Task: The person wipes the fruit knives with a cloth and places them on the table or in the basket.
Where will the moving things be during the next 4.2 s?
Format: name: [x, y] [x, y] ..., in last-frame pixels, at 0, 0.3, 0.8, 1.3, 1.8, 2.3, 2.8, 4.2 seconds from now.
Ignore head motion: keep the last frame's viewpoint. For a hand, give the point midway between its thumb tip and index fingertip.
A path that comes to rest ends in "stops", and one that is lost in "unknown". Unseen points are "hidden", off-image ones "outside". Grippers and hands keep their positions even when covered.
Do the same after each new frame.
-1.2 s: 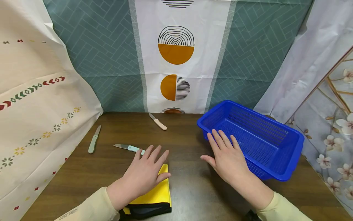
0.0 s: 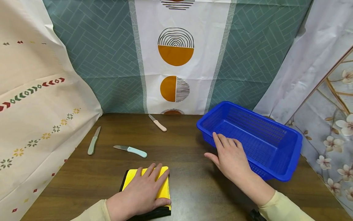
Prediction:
blue plastic basket: [250, 141] [250, 139] [248, 135] [247, 131] [247, 128] stops
yellow cloth with black edge: [146, 190] [147, 191] [148, 189] [150, 184] [152, 179] [152, 176] [151, 176] [150, 172]
left hand: [168, 187] [168, 187] [168, 184] [170, 180] [170, 175] [171, 170] [167, 176] [162, 175]
right hand: [208, 144] [210, 144] [215, 142] [223, 143] [231, 144] [230, 141] [198, 134] [157, 128]

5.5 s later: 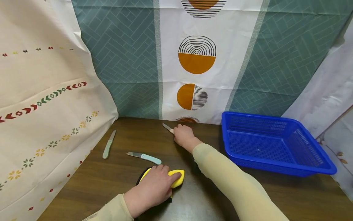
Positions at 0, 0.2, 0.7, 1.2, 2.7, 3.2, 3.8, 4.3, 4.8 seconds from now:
yellow cloth with black edge: [162, 180] [162, 177] [161, 170] [165, 158] [184, 143] [187, 147] [185, 145] [180, 142] [175, 138]
fruit knife with pale pink handle: [172, 131] [175, 133] [180, 135] [189, 138] [216, 145] [215, 147] [216, 147] stops
left hand: [172, 184] [171, 181] [168, 172] [173, 160] [193, 145] [198, 149] [196, 148] [191, 144] [184, 141]
right hand: [175, 136] [176, 138] [181, 140] [190, 140] [214, 147] [211, 149] [212, 149] [214, 148] [215, 148]

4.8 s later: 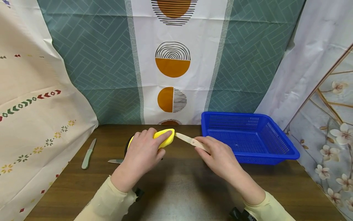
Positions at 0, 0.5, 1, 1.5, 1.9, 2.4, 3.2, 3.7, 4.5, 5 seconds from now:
yellow cloth with black edge: [154, 139] [156, 139] [165, 145] [167, 147] [165, 146] [160, 143] [154, 140] [153, 139] [155, 138] [160, 141]
left hand: [163, 141] [165, 141] [175, 147] [177, 150] [174, 148] [170, 145] [163, 141] [162, 140] [164, 140] [169, 143]

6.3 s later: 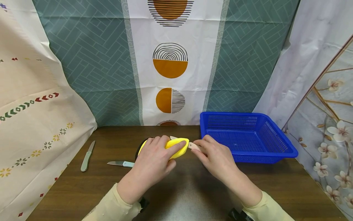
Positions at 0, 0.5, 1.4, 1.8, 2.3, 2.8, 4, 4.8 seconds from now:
yellow cloth with black edge: [167, 148] [167, 148] [162, 146] [159, 144] [156, 142] [153, 140] [163, 145] [165, 147]
left hand: [177, 151] [177, 151] [171, 147] [168, 145] [165, 143] [162, 141] [172, 147] [176, 150]

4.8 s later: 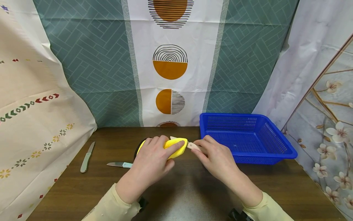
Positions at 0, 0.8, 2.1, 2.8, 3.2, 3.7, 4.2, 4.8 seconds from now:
yellow cloth with black edge: [165, 148] [160, 145] [153, 141] [156, 141] [156, 141] [154, 138] [154, 142] [151, 144]
fruit knife with pale pink handle: [191, 145] [192, 145] [192, 144] [195, 145] [198, 142] [206, 133] [218, 129] [219, 134]
left hand: [176, 151] [169, 147] [161, 142] [164, 143] [164, 143] [163, 140] [163, 143] [160, 146]
right hand: [191, 149] [191, 148] [192, 147] [196, 149] [197, 146] [208, 140] [220, 134] [221, 139]

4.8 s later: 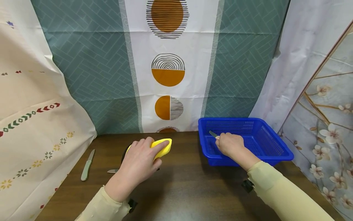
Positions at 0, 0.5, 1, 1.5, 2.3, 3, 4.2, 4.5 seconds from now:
yellow cloth with black edge: [151, 149] [148, 152] [145, 154] [144, 155] [139, 156] [131, 157] [114, 162] [110, 163]
fruit knife with pale pink handle: [217, 138] [214, 140] [212, 142] [212, 143] [211, 147] [214, 149] stops
left hand: [160, 150] [158, 153] [155, 155] [153, 156] [149, 157] [142, 158] [123, 163] [119, 164]
right hand: [220, 142] [215, 148] [213, 151] [212, 153] [211, 153] [203, 130] [166, 147] [156, 155]

